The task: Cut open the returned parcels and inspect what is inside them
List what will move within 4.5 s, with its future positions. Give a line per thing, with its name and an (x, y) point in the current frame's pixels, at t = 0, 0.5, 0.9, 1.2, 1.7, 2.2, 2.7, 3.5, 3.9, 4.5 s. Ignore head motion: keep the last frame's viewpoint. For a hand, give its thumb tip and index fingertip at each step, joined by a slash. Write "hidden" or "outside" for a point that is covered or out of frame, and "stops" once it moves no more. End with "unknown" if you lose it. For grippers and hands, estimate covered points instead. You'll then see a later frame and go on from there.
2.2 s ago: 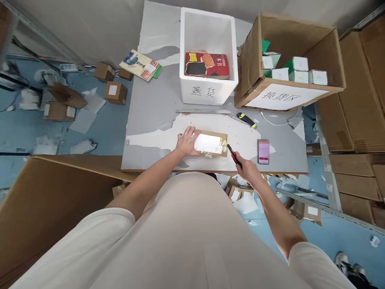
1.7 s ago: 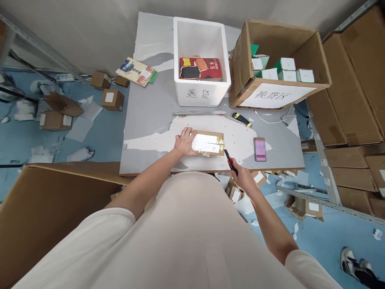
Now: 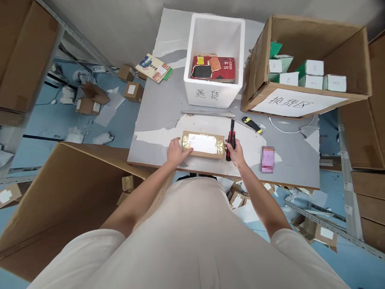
red and black utility knife: (230, 141) (233, 158) (232, 158) (230, 162) (230, 172) (238, 153) (229, 156) stops
left hand: (191, 148)/(180, 138) (200, 160)/(197, 135) (201, 160)/(197, 136) (202, 159)/(197, 136) (202, 159)/(197, 135) (202, 162)/(200, 150) (203, 171)/(202, 154) (202, 173)/(202, 154) (189, 158)/(191, 135) (187, 152)/(190, 131)
right hand: (229, 144)/(230, 140) (231, 162)/(233, 151) (234, 165)/(232, 153) (230, 169)/(230, 156) (231, 178)/(231, 166) (238, 161)/(241, 153) (208, 148)/(204, 137) (212, 126)/(212, 127) (215, 151)/(213, 141) (221, 156)/(218, 157)

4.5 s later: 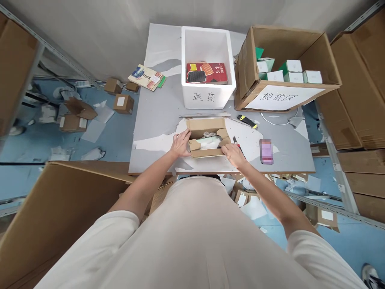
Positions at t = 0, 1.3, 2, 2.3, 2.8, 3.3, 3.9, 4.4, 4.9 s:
small taped cardboard parcel: (208, 140) (207, 145) (202, 139) (203, 140) (204, 142) (205, 120) (211, 126) stops
green and white product box: (209, 143) (209, 143) (206, 141) (203, 141) (206, 135) (230, 123) (211, 155) stops
left hand: (191, 153)/(191, 133) (193, 157)/(192, 129) (193, 159)/(191, 129) (195, 159)/(194, 130) (199, 157)/(194, 128) (198, 141)/(194, 113) (200, 143)/(196, 126) (211, 167)/(210, 146) (210, 167)/(210, 148)
right hand: (225, 152)/(222, 154) (222, 155)/(222, 157) (202, 151)/(191, 144) (200, 150)/(195, 143) (212, 142)/(211, 134) (244, 137)/(252, 126) (212, 163)/(214, 155) (214, 162)/(213, 154) (217, 156)/(211, 148)

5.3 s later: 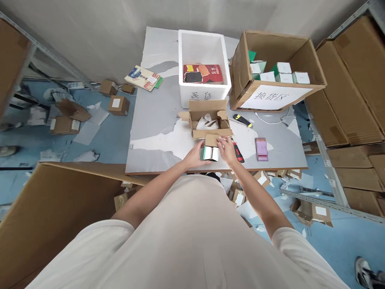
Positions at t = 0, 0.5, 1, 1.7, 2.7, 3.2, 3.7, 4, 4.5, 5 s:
cream bottle with light blue lid: hidden hidden (210, 152) (209, 153) (214, 123) (218, 122) (221, 122) (221, 120) (220, 121) (224, 126)
left hand: (211, 164)/(205, 141) (211, 155)/(209, 140) (208, 161)/(210, 142) (208, 162)/(209, 147) (194, 150)/(210, 145) (201, 149)/(205, 137) (201, 148)/(207, 137) (201, 146)/(203, 136) (206, 149)/(201, 133) (194, 143)/(217, 146)
right hand: (219, 143)/(216, 140) (212, 152)/(214, 144) (223, 152)/(221, 144) (208, 159)/(211, 150) (242, 94)/(236, 90) unknown

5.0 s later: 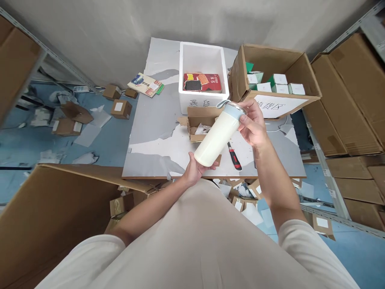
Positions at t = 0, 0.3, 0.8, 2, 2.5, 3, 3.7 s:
cream bottle with light blue lid: (218, 135) (223, 137) (224, 138) (208, 161) hidden hidden hidden
left hand: (189, 150)/(213, 153) (198, 150)/(215, 153) (198, 153)/(212, 155) (210, 170)/(202, 150) (208, 170)/(208, 163) (212, 169)/(207, 159) (210, 168)/(207, 157)
right hand: (241, 117)/(238, 108) (245, 119)/(242, 110) (246, 128)/(242, 112) (209, 171)/(206, 157) (215, 160)/(217, 154) (214, 164)/(212, 159) (210, 167)/(209, 162)

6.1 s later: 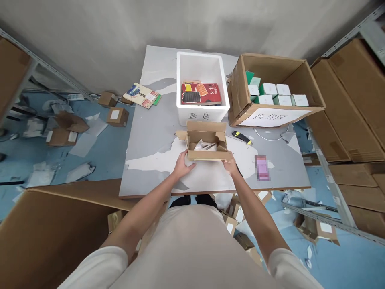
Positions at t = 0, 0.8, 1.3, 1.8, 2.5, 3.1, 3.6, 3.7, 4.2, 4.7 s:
small taped cardboard parcel: (207, 144) (265, 195) (283, 252) (281, 249) hidden hidden hidden hidden hidden hidden
left hand: (195, 164)/(189, 150) (233, 199)/(237, 178) (253, 226)/(260, 222) (257, 223)/(262, 216) (186, 178)/(182, 171) (125, 258)/(123, 252) (138, 242)/(139, 242) (143, 233)/(144, 232) (160, 209)/(162, 210) unknown
right hand: (222, 158)/(222, 151) (247, 226)/(259, 219) (263, 267)/(266, 272) (267, 277)/(266, 275) (239, 172)/(235, 169) (122, 223)/(120, 221) (145, 214)/(147, 209) (148, 209)/(150, 205) (155, 195)/(155, 189) (157, 200)/(158, 196)

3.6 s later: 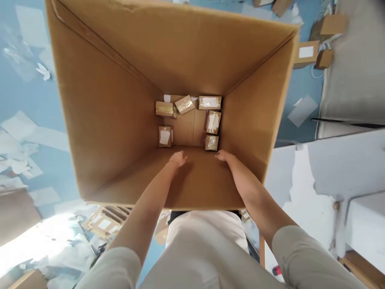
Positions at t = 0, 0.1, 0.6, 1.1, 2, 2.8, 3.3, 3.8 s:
small taped cardboard parcel: (211, 143) (211, 143) (211, 142) (208, 140) (196, 141) (211, 137) (360, 188) (358, 192)
left hand: (189, 157)/(186, 154) (194, 156)/(191, 153) (203, 152)/(200, 152) unknown
right hand: (216, 158)/(218, 156) (215, 154)/(217, 152) (213, 140)/(217, 136) (209, 144)/(211, 142) (200, 146)/(205, 142) (250, 142)/(251, 127) outside/(381, 184) outside

